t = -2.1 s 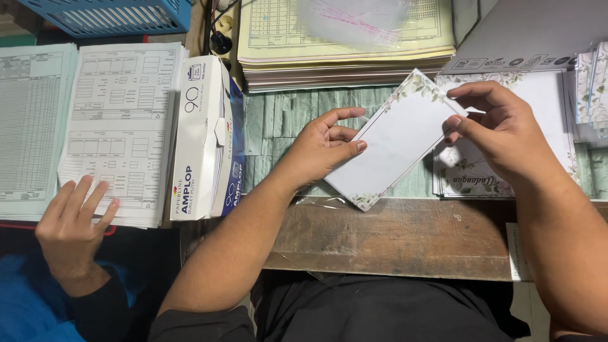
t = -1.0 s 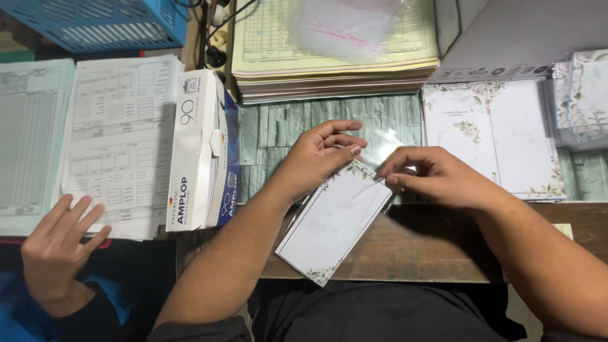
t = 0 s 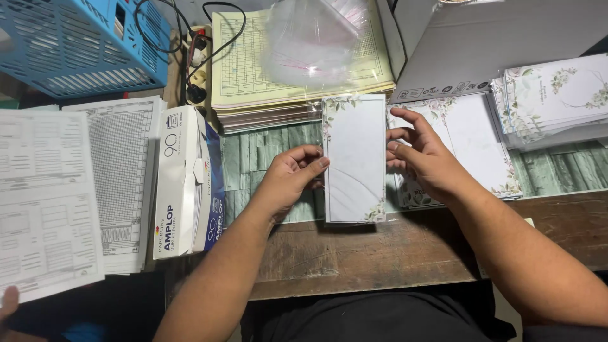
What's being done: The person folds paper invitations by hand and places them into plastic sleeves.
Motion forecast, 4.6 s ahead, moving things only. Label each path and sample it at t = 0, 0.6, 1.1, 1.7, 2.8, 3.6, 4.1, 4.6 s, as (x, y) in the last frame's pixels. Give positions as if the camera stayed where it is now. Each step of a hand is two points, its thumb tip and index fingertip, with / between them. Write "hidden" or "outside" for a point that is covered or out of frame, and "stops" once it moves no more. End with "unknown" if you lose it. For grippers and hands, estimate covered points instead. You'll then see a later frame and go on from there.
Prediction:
floral paper invitation: (354, 159) (359, 161) (359, 165) (341, 163) hidden (517, 106) stops
clear plastic sleeve: (353, 155) (357, 157) (358, 162) (338, 160) hidden (517, 108) stops
floral paper invitation: (456, 147) (456, 147) (456, 147) (456, 147) (456, 147) (456, 147) (456, 147) (438, 160)
left hand: (327, 159)/(324, 154) (333, 169)/(324, 163) (328, 167)/(325, 160) (329, 177)/(327, 165) (299, 186)/(334, 190) (342, 192)/(352, 193) (350, 205)/(350, 203) (364, 227)/(360, 160)
right hand: (393, 146)/(393, 113) (392, 146)/(391, 135) (391, 150)/(391, 132) (401, 135)/(407, 113) unknown

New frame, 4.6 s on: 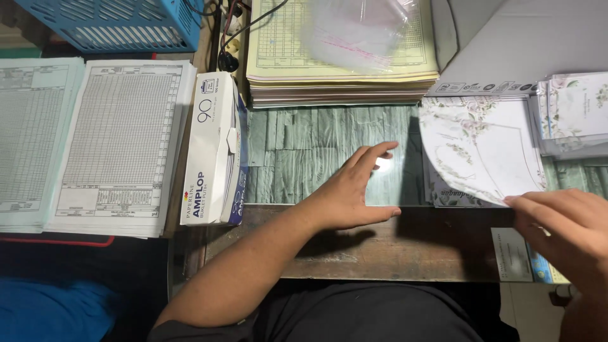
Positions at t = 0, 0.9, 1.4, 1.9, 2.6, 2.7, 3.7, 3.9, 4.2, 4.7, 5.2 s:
floral paper invitation: (480, 154) (381, 183) (375, 176) (367, 176) (368, 175) (368, 175) (364, 175) (367, 175) (366, 176) stops
left hand: (396, 214)/(398, 146) (356, 182)/(327, 110) (357, 189)/(364, 149) (357, 190)/(360, 144) (365, 184)/(364, 136) (363, 176)/(361, 132) (369, 168)/(359, 118) (379, 192)/(363, 127) (376, 223)/(362, 133) (369, 233)/(359, 138) (368, 233)/(359, 138)
right hand: (521, 205)/(508, 202) (415, 149)/(437, 109) (434, 147)/(435, 133) (395, 190)/(382, 157) (382, 209)/(376, 154) (380, 210)/(372, 155) (354, 208)/(346, 159) (351, 207)/(342, 158) (351, 209)/(355, 147) (352, 215)/(364, 153) (349, 200)/(365, 143)

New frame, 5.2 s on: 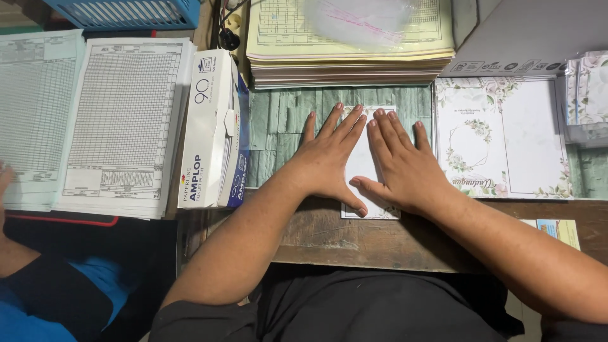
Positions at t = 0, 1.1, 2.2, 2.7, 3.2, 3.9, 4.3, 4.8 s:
left hand: (369, 218)/(364, 118) (366, 225)/(364, 119) (374, 199)/(369, 117) (371, 172)/(368, 119) stops
right hand: (351, 183)/(371, 124) (346, 167)/(375, 115) (401, 11)/outside outside (375, 47)/(366, 27) (369, 38)/(397, 23) (375, 38)/(401, 15) outside

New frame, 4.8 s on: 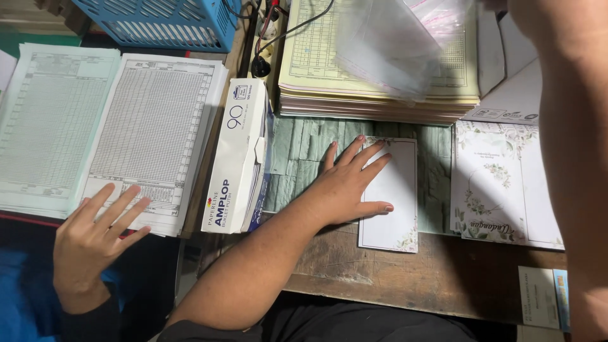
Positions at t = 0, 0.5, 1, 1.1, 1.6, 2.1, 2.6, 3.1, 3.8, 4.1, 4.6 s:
clear plastic sleeve: (394, 48) (405, 115) (419, 213) (430, 233) (392, 230) (424, 245) (371, 211) (372, 206) (392, 218) (383, 216) (385, 213)
left hand: (391, 209)/(386, 158) (394, 206)/(381, 154) (391, 231)/(409, 162) (397, 234)/(415, 209) (397, 225)/(412, 224) (412, 233)/(424, 186) (390, 181)/(383, 139) (386, 178)/(381, 134) (381, 170)/(377, 147) (379, 169)/(376, 150) (381, 174)/(378, 157)
right hand: outside/(494, 5) (427, 126)/(435, 118) (461, 241)/(451, 240) (469, 228)/(466, 223) (449, 191)/(441, 188) (455, 208)/(479, 217) (459, 171)/(452, 130) (427, 199)/(437, 148) (418, 193)/(423, 198) (408, 206)/(414, 196) (413, 204)/(417, 197)

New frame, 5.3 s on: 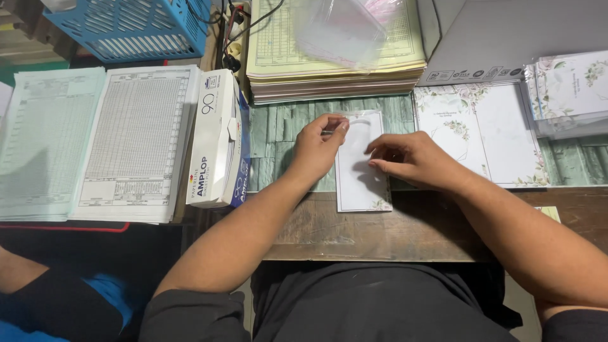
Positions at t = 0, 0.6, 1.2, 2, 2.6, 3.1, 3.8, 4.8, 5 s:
floral paper invitation: (362, 161) (362, 161) (362, 178) (449, 90) (415, 84) (410, 102) (404, 97) (389, 125) (393, 126)
left hand: (346, 127)/(345, 122) (340, 118)/(344, 118) (344, 122)/(340, 113) (346, 130)/(333, 105) (351, 130)/(343, 107) (349, 126)/(351, 111) (350, 144)/(339, 102) (352, 140)/(345, 108) (358, 149)/(346, 107)
right hand: (371, 163)/(368, 151) (370, 125)/(363, 105) (382, 143)/(368, 111) (490, 67)/(507, 47) (460, 70)/(468, 55) (452, 81)/(451, 56) (447, 77)/(461, 57) (431, 97)/(431, 78) (431, 93)/(430, 79)

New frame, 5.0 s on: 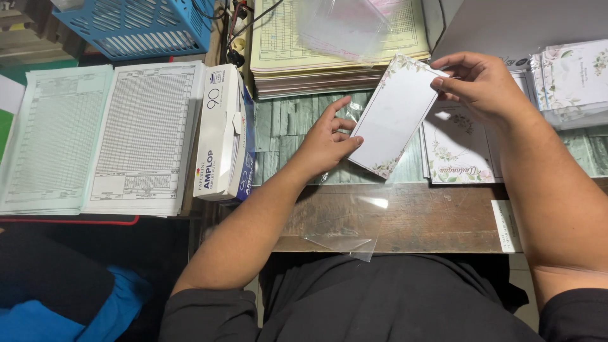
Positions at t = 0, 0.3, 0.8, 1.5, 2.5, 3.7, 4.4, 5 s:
floral paper invitation: (395, 117) (374, 141) (364, 168) (367, 154) (397, 94) (394, 118) (385, 119) (351, 169)
clear plastic sleeve: (355, 182) (356, 177) (360, 174) (368, 157) (399, 91) (392, 109) (385, 111) (348, 167)
left hand: (361, 140)/(348, 98) (358, 134)/(346, 96) (367, 130)/(354, 93) (364, 122)/(348, 81) (351, 111)/(353, 108) (358, 138)/(360, 125) (360, 135)/(356, 128) (364, 155)/(359, 149)
right hand: (434, 83)/(433, 69) (422, 105)/(413, 94) (418, 127)/(401, 121) (408, 115)/(400, 112) (486, 36)/(465, 37) (430, 46)/(423, 26) (423, 59)/(414, 31) (382, 137)/(354, 116)

